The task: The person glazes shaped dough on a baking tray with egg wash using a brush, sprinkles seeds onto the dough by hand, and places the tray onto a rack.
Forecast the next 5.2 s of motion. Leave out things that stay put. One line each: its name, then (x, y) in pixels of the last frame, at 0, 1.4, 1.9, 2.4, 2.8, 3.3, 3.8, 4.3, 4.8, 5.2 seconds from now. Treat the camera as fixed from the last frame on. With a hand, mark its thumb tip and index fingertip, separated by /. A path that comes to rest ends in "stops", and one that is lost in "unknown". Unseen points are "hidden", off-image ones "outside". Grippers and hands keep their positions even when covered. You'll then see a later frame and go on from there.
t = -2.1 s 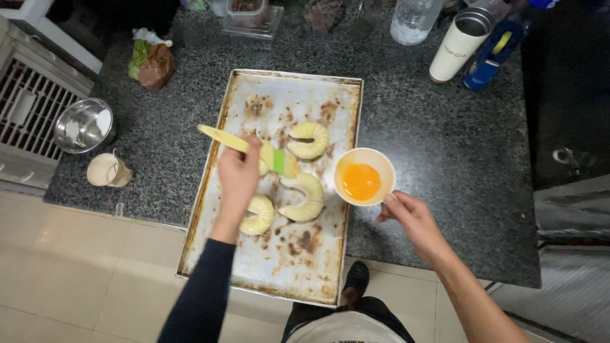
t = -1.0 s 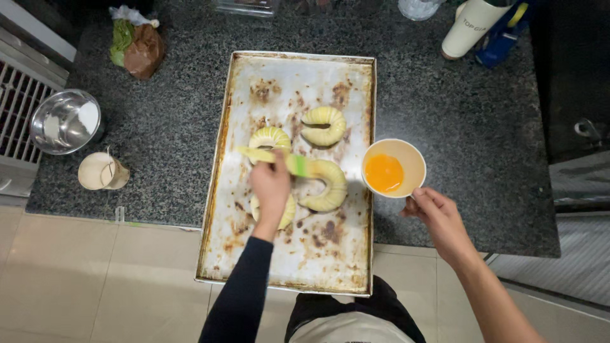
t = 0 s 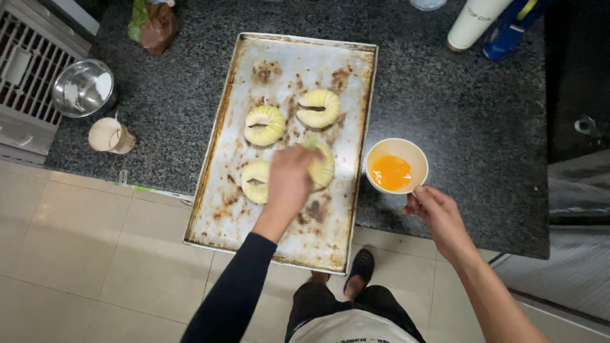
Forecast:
yellow and green pastry brush: (307, 152) (330, 180) (343, 160) (437, 184) (461, 198) (403, 28) stops
cream cup of egg wash: (396, 167) (399, 176) (410, 185) (449, 192) (400, 8) stops
metal baking tray with shaped dough: (288, 148) (288, 148) (288, 148) (288, 148) (288, 148) (288, 148) (288, 148) (229, 76) stops
left hand: (307, 170)/(318, 163) (326, 188)/(333, 178) (357, 163)/(358, 156) (436, 210)/(459, 189) (453, 222)/(486, 203) (239, 170)/(215, 148) (173, 170)/(159, 163) (167, 119)/(147, 113) outside outside
right hand: (420, 189)/(413, 203) (419, 193)/(412, 209) (428, 199)/(421, 214) (458, 204)/(450, 219) (492, 204)/(500, 208) (385, 146)/(384, 141) (330, 117)/(340, 120) (290, 69)/(306, 72) outside outside

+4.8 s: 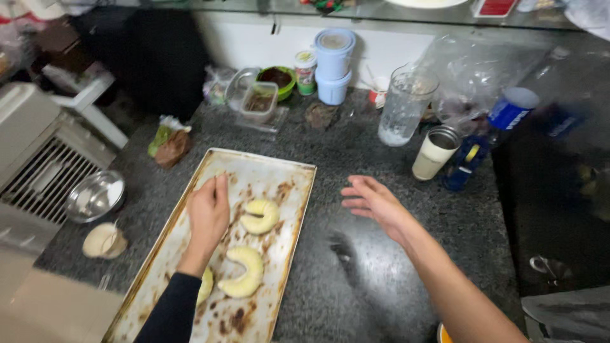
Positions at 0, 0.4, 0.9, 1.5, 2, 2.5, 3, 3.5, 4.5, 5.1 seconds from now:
light blue seed bucket: (334, 59) (334, 59) (315, 55) (315, 66) (362, 215) (377, 247) (376, 254) (430, 226) (390, 254) (282, 310)
round light blue lid: (335, 40) (335, 40) (315, 42) (314, 63) (364, 211) (376, 243) (376, 210) (356, 223) (460, 264) (460, 264)
left hand: (225, 179)/(224, 189) (291, 90)/(287, 85) (298, 66)/(295, 71) (294, 90)/(294, 97) (342, 219)/(341, 222) (343, 261)/(349, 237) (346, 228)/(350, 211) (338, 223)/(339, 218) (316, 228)/(319, 225) (302, 285)/(300, 287)
right hand: (357, 180)/(349, 178) (356, 118)/(351, 120) (369, 117)/(360, 121) (382, 150)/(374, 154) (391, 218)/(394, 214) (401, 234)/(399, 229) (403, 241)/(405, 248) (455, 235)/(460, 250) (417, 246)/(426, 259) (328, 272)/(338, 280)

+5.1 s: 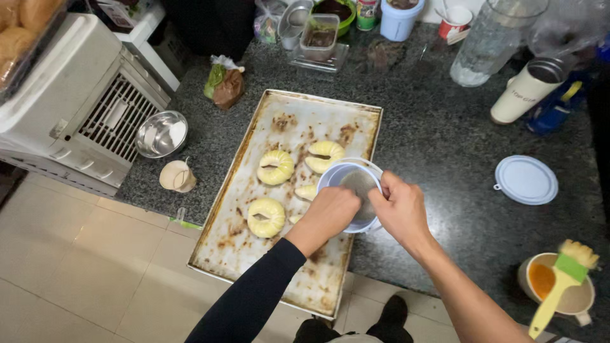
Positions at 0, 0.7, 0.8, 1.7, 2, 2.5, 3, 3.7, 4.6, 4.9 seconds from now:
light blue seed bucket: (351, 195) (345, 193) (344, 194) (325, 191) (304, 197) (318, 196) (338, 195) (331, 195) (318, 204) (323, 198)
left hand: (351, 208)/(349, 210) (272, 172)/(274, 167) (272, 173)/(273, 168) (283, 175)/(288, 167) (309, 209)/(306, 212) (282, 170)/(285, 169) (269, 156)/(273, 154) (263, 157)/(266, 153) (291, 202)/(295, 198) (256, 198)/(257, 192)
right hand: (377, 189)/(387, 196) (371, 187)/(381, 196) (371, 187)/(381, 197) (350, 186)/(360, 197) (329, 190)/(340, 198) (342, 190)/(352, 199) (366, 192)/(376, 205) (358, 191)/(367, 202) (341, 197)/(352, 205) (346, 192)/(356, 201)

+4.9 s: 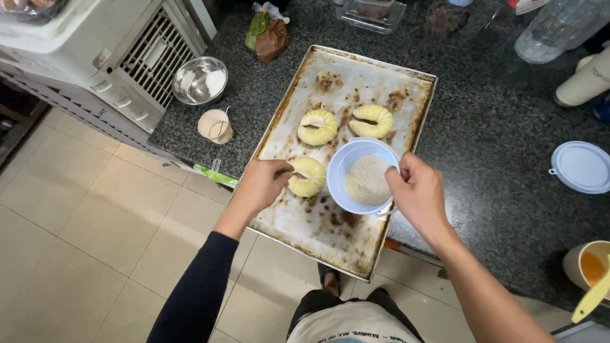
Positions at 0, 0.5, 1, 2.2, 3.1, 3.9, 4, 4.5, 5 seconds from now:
light blue seed bucket: (364, 175) (363, 174) (362, 177) (361, 177) (366, 185) (384, 194) (386, 189) (397, 190) (397, 192)
left hand: (290, 173)/(291, 167) (288, 175)/(292, 171) (305, 165)/(308, 158) (283, 166)/(289, 159) (337, 185)/(342, 173) (334, 183)/(336, 178) (313, 178)/(317, 173) (309, 177)/(315, 172) (325, 173)/(329, 169)
right hand: (391, 169)/(401, 179) (392, 167)/(401, 178) (388, 172)/(397, 183) (390, 172)/(400, 183) (393, 177)/(404, 188) (412, 190)/(423, 200) (415, 186)/(425, 197) (427, 188)/(438, 202) (427, 190)/(437, 203)

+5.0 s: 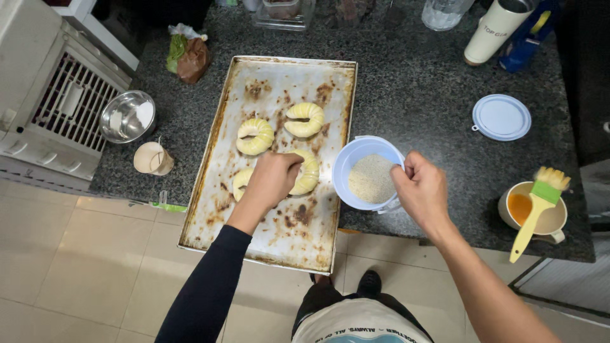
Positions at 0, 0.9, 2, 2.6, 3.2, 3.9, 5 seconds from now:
light blue seed bucket: (369, 173) (359, 172) (323, 143) (285, 139) (309, 133) (308, 135) (302, 136)
left hand: (297, 163)/(302, 159) (316, 160)/(318, 154) (259, 129)/(265, 126) (299, 164)/(297, 167) (255, 115)/(260, 109) (259, 116)/(266, 112) (287, 124)/(292, 122)
right hand: (396, 167)/(407, 178) (386, 164)/(397, 174) (355, 142)/(363, 153) (319, 139)/(331, 147) (342, 134)/(352, 143) (341, 137)/(351, 145) (335, 140)/(344, 147)

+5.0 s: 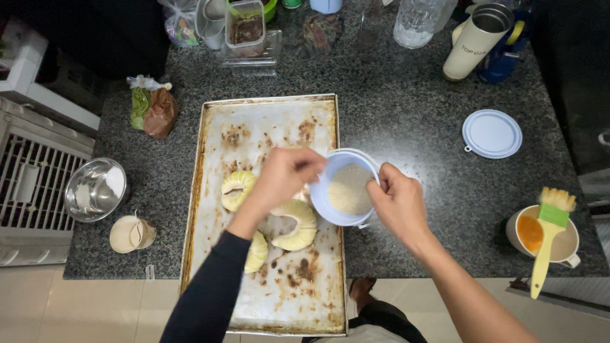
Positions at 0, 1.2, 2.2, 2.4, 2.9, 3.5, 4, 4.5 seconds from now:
metal baking tray with shaped dough: (267, 210) (267, 210) (267, 210) (267, 210) (267, 210) (267, 210) (267, 210) (161, 285)
light blue seed bucket: (345, 188) (353, 179) (375, 180) (415, 138) (447, 104) (504, 98) stops
left hand: (319, 168)/(323, 164) (265, 134)/(272, 126) (345, 204)/(362, 194) (332, 182)/(340, 170) (320, 185)/(321, 173) (197, 193)/(200, 194) (148, 257)/(143, 250) (143, 281)/(154, 271)
right hand: (373, 182)/(384, 190) (382, 174)/(395, 185) (402, 177)/(410, 187) (438, 142)/(442, 149) (456, 116)/(454, 121) (419, 114)/(414, 126) (315, 207)/(318, 213) (323, 274)/(323, 271)

